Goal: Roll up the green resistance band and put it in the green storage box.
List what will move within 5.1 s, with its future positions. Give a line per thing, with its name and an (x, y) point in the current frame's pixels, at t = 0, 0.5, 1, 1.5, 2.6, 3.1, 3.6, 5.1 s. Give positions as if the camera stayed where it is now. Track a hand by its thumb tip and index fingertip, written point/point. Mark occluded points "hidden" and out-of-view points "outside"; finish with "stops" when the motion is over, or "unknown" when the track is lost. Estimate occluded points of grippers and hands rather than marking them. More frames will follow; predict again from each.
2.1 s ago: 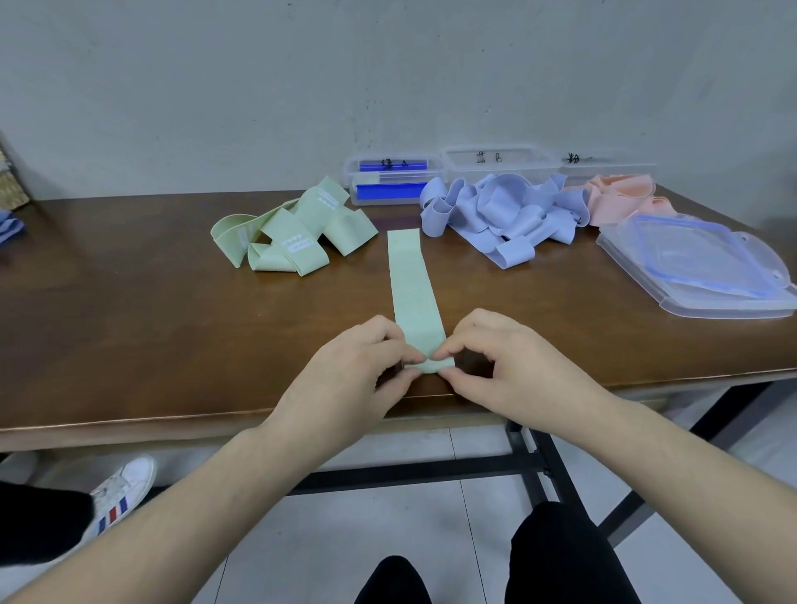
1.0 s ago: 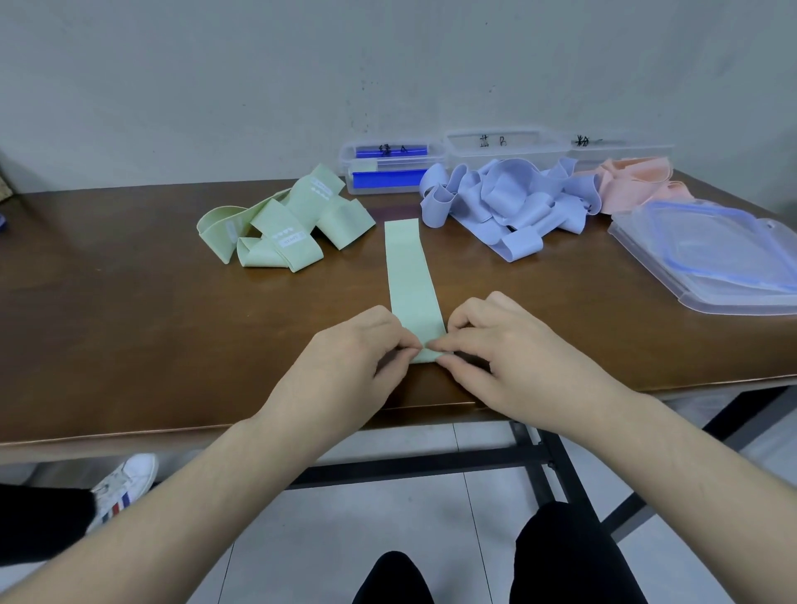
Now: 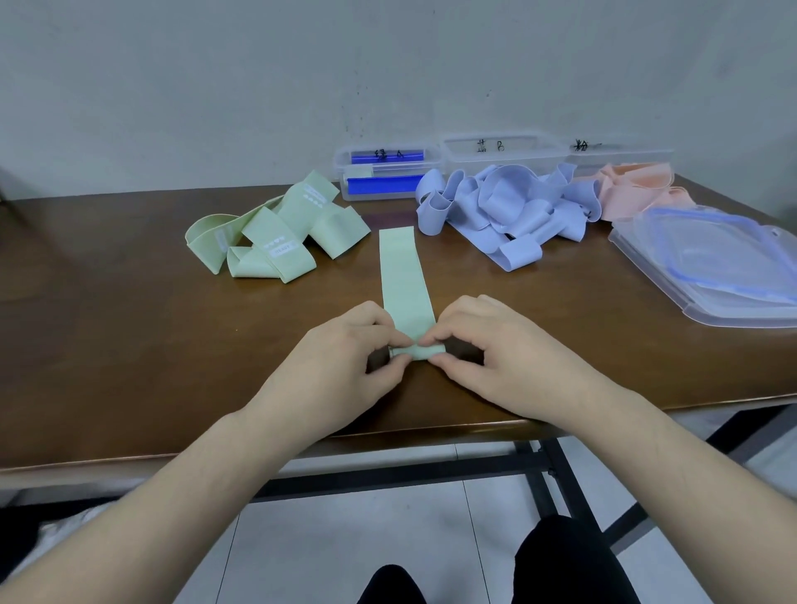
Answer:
green resistance band: (406, 294) (405, 291) (405, 284) (414, 325) (410, 309) (410, 299) (410, 297) (422, 325)
left hand: (412, 356)/(419, 336) (403, 337)/(417, 327) (408, 332)/(413, 318) (411, 383)/(422, 363) (398, 340)/(414, 329) (401, 332)/(409, 316) (409, 321)/(411, 295) (393, 333)/(410, 321)
right hand: (432, 355)/(418, 340) (437, 345)/(418, 333) (425, 333)/(409, 314) (441, 384)/(430, 367) (431, 346)/(413, 327) (426, 332)/(414, 312) (424, 321)/(411, 298) (438, 356)/(427, 308)

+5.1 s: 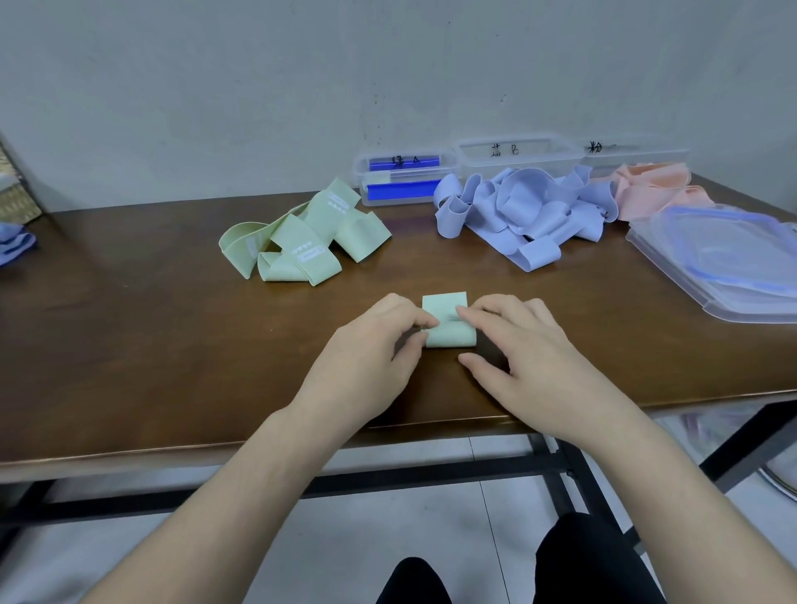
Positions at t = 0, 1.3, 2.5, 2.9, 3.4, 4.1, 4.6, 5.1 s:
green resistance band: (448, 324) (444, 302) (437, 259) (415, 223) (397, 180) (391, 152) (375, 182) (374, 186)
left hand: (421, 331)/(436, 320) (432, 313)/(440, 275) (441, 242)/(448, 225) (418, 224)/(409, 195) (397, 197)/(403, 155) (362, 140)/(371, 147) (362, 159)/(373, 176) (364, 161)/(373, 178)
right hand: (464, 353)/(452, 307) (459, 314)/(448, 285) (425, 285)/(449, 256) (434, 232)/(428, 211) (407, 187)/(396, 171) (397, 157)/(394, 151) (384, 188)/(381, 184) (383, 191)/(381, 186)

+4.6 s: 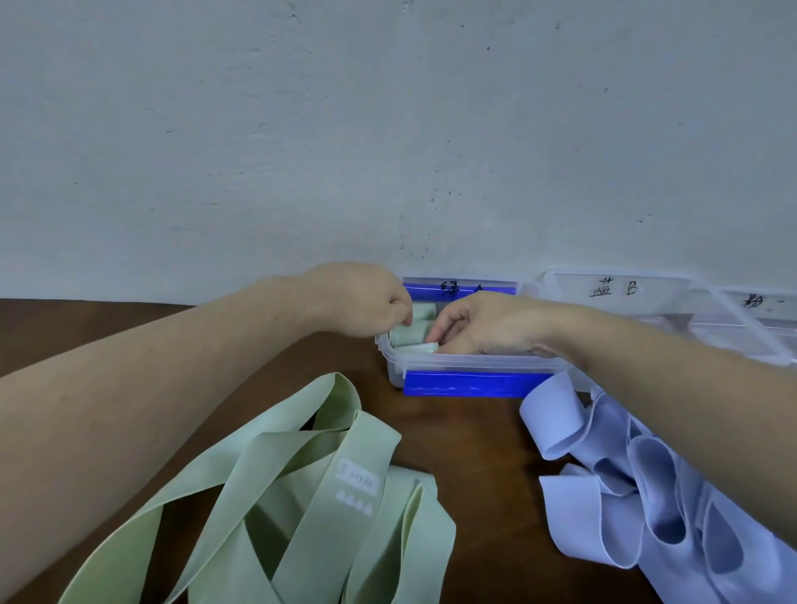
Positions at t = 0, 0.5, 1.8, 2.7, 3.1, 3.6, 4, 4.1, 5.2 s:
green resistance band: (418, 350) (416, 357) (415, 374) hidden hidden hidden hidden hidden hidden
green resistance band: (405, 542) (405, 542) (405, 542) outside outside outside outside outside outside
left hand: (399, 299)/(411, 323) (401, 302)/(412, 324) (410, 435)/(390, 413) outside outside outside outside outside outside
right hand: (432, 358)/(427, 348) (430, 363)/(427, 351) (417, 461)/(413, 457) outside outside unknown

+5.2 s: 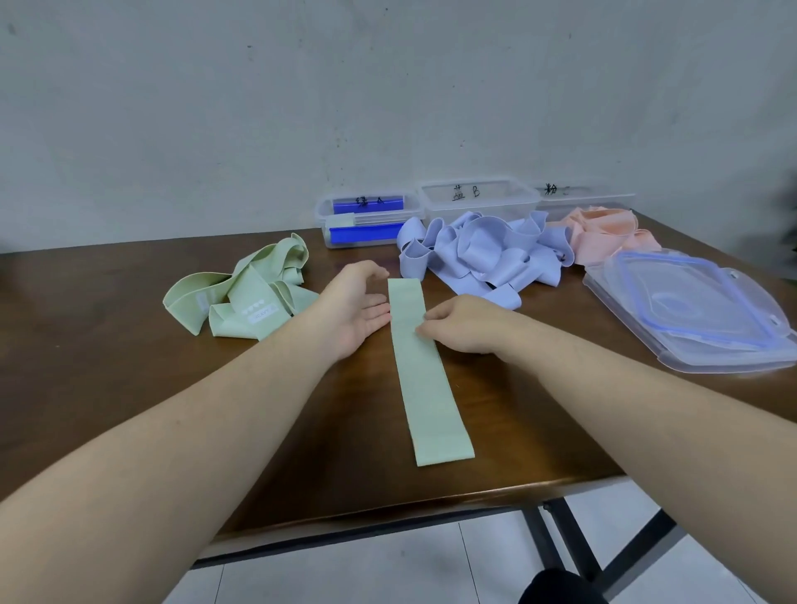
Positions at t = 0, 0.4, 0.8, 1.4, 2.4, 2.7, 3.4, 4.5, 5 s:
green resistance band: (423, 370) (393, 370) (387, 368) (386, 376) (381, 374) (380, 379) (381, 374) (380, 365) (380, 360)
left hand: (390, 277)/(388, 278) (353, 269)/(366, 279) (369, 314)/(374, 317) (378, 467)/(394, 432) (376, 462)/(392, 451) (383, 473)/(395, 462) (381, 450)/(400, 447) (380, 414)/(388, 412) (387, 418)/(392, 413)
right hand: (423, 322)/(426, 329) (394, 322)/(398, 322) (405, 343)/(388, 342) (417, 459)/(396, 428) (410, 462)/(397, 454) (409, 468)/(395, 461) (407, 456)/(401, 444) (405, 435)/(395, 426) (407, 428)/(392, 412)

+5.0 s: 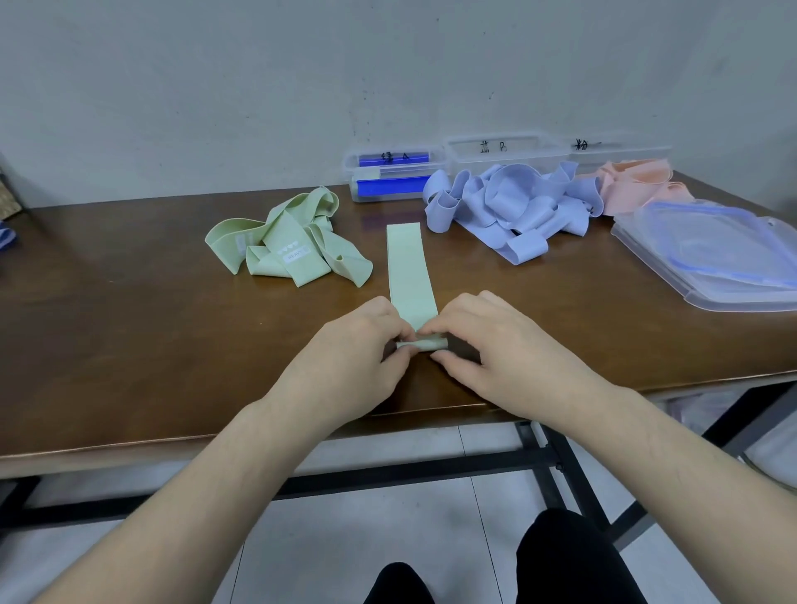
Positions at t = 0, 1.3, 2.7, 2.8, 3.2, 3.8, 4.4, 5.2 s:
green resistance band: (411, 288) (411, 276) (410, 301) (409, 299) (407, 294) (408, 289) (412, 291) (428, 315)
left hand: (418, 339)/(421, 338) (402, 318)/(413, 305) (407, 342)/(417, 329) (410, 344)/(419, 320) (401, 331)/(415, 312) (402, 321)/(410, 294) (405, 317)/(417, 297) (417, 345)/(427, 322)
right hand: (435, 350)/(422, 336) (438, 315)/(419, 306) (439, 351)/(422, 330) (437, 345)/(423, 327) (437, 337)/(424, 313) (434, 327)/(416, 304) (426, 319)/(415, 306) (443, 347)/(429, 327)

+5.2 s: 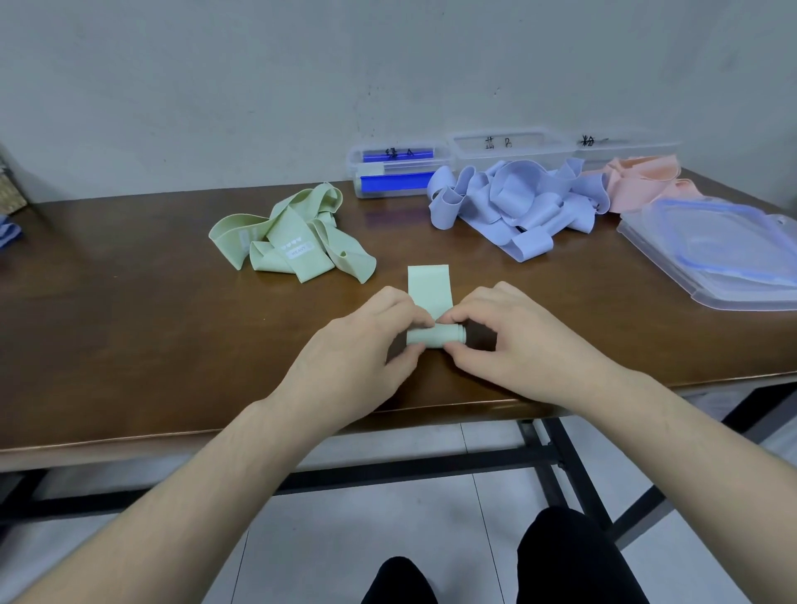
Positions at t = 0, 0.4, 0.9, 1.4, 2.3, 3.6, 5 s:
green resistance band: (432, 311) (430, 306) (431, 300) (430, 294) (436, 339) (430, 306) (448, 232)
left hand: (421, 341)/(431, 319) (420, 328)/(430, 305) (414, 304)/(427, 293) (424, 305)/(429, 285) (423, 344)/(428, 319) (407, 308)/(425, 284) (445, 233)/(437, 202)
right hand: (447, 344)/(433, 323) (449, 335)/(437, 312) (446, 332)/(432, 301) (443, 313)/(430, 284) (449, 357)/(439, 330) (440, 322)/(432, 298) (428, 255)/(442, 236)

